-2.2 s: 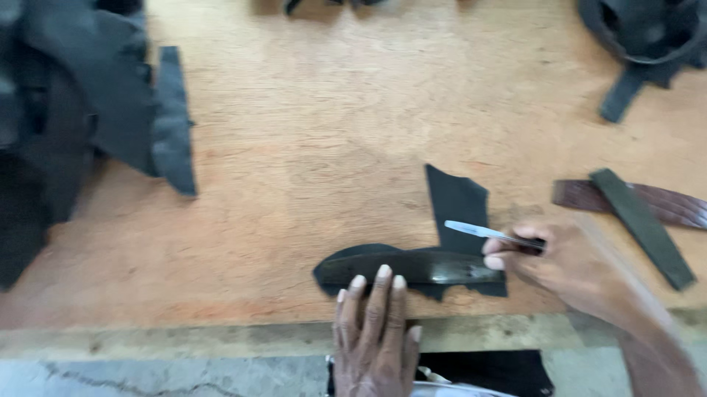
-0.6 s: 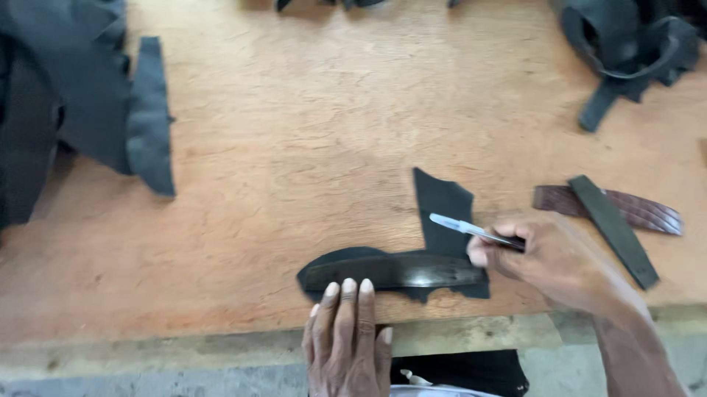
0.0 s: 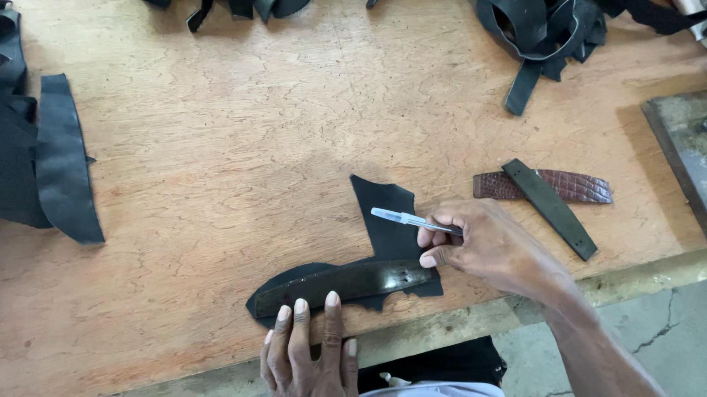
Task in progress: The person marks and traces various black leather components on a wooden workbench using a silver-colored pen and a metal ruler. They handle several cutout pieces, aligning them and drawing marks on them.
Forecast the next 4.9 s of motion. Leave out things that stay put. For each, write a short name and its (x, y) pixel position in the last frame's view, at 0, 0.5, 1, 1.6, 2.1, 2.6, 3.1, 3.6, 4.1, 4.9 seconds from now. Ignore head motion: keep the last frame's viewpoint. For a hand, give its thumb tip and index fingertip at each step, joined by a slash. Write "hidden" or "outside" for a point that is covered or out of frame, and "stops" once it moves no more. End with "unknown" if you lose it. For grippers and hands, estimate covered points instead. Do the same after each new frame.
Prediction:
silver pen with translucent cap: (416, 222) (415, 222) (465, 152) (266, 262) (263, 264) (270, 247) (291, 259) (386, 243) (501, 247) (515, 250)
left hand: (353, 341)/(336, 304) (374, 332)/(340, 289) (406, 349)/(375, 286) (408, 356)/(382, 282) (396, 319)/(379, 273) (416, 350)/(397, 285) (397, 338)/(387, 278) (392, 332)/(392, 279) (384, 334)/(397, 274) (420, 359)/(393, 275)
right hand: (415, 264)/(428, 245) (412, 266)/(426, 248) (439, 181)/(419, 199) (247, 311)/(248, 295) (238, 309)/(245, 290) (247, 289)/(246, 278) (260, 295)/(257, 281) (345, 275)/(346, 258) (452, 270)/(443, 250) (469, 271)/(461, 260)

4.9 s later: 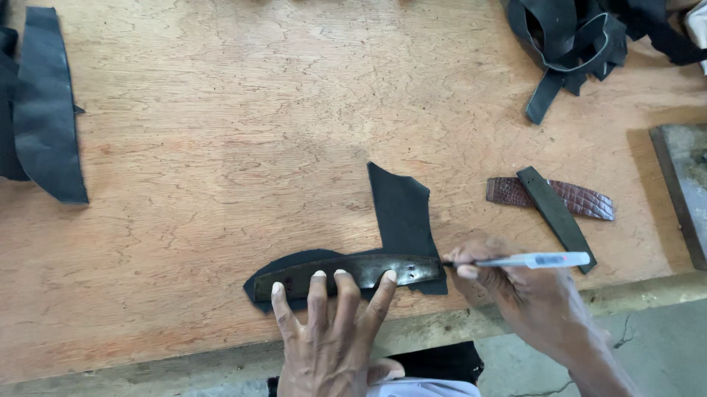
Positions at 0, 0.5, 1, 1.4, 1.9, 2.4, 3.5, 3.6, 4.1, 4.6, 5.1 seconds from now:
silver pen with translucent cap: (516, 261) (448, 338) (337, 301) (318, 309) (434, 298) (516, 283) (350, 311) (326, 308) (355, 264) (524, 217) (509, 234)
long dark curved metal ruler template: (348, 271) (348, 271) (348, 271) (348, 271) (348, 271) (348, 271) (348, 271) (348, 271) (337, 272) (478, 216) (480, 221)
L-shaped black leather piece: (401, 245) (401, 245) (401, 245) (401, 245) (401, 245) (401, 245) (401, 245) (401, 245) (401, 245) (401, 245) (384, 275)
left hand: (408, 360)/(392, 274) (375, 303)/(358, 308) (404, 279)/(338, 297) (424, 266)/(351, 281) (426, 264)/(403, 288) (420, 262)/(375, 257) (427, 261)/(361, 271) (424, 262)/(364, 266) (203, 234)/(234, 205) (214, 265)/(211, 240) (261, 298)/(233, 270)
right hand: (467, 277)/(460, 265) (381, 333)/(377, 320) (273, 310)/(271, 288) (270, 314)/(269, 300) (393, 303)/(376, 286) (462, 290)/(456, 274) (319, 308)/(292, 298) (306, 308)/(277, 298) (371, 290)/(370, 252) (500, 232)/(507, 221) (487, 241)/(501, 224)

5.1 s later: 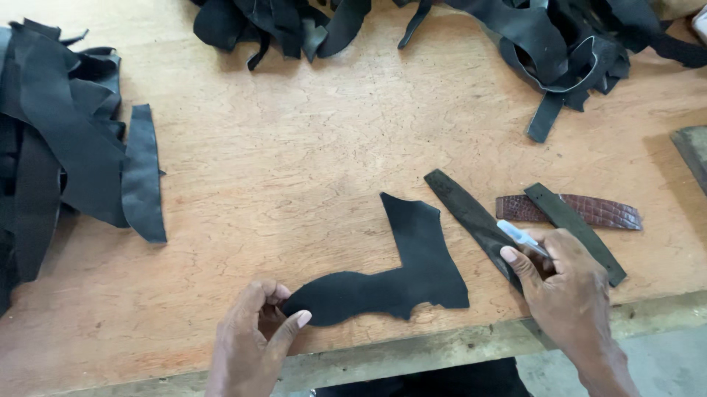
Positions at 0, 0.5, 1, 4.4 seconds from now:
silver pen with translucent cap: (528, 241) (411, 205) (437, 224) hidden
long dark curved metal ruler template: (481, 226) (461, 187) stops
L-shaped black leather piece: (409, 285) (404, 301) (401, 309) hidden
left hand: (308, 315)/(284, 293) (307, 308)/(282, 272) (301, 293)/(282, 270) (228, 76)/(256, 92)
right hand: (507, 250)/(520, 233) (424, 234)/(431, 220) (438, 263)/(444, 241) (427, 265)/(426, 257)

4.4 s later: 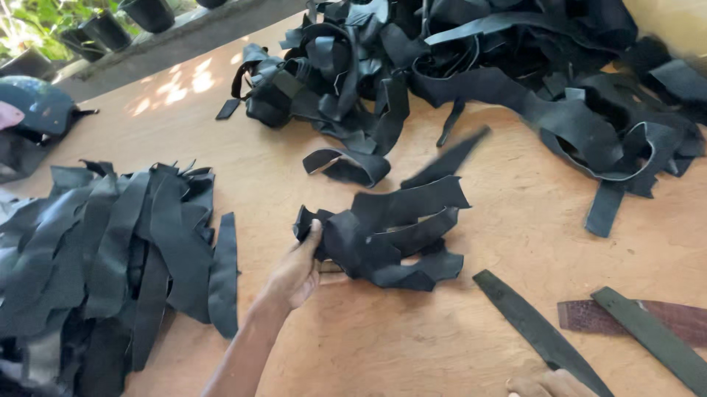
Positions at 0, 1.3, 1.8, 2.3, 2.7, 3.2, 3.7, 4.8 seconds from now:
silver pen with translucent cap: hidden outside (683, 364) outside (668, 396) (653, 376) stops
long dark curved metal ruler template: (541, 333) (541, 333) (541, 333) (541, 333) (570, 395) stops
arch-shaped black leather piece: (387, 270) (489, 281) (439, 365) (424, 396) outside outside stops
bunch of black leather scraps: (387, 218) (360, 356) stops
left hand: (323, 223)/(344, 229) (441, 367)/(444, 330) outside/(345, 376) outside outside stops
right hand: outside/(522, 391) (557, 240)/(571, 269) (598, 367)/(598, 338) outside outside outside outside outside

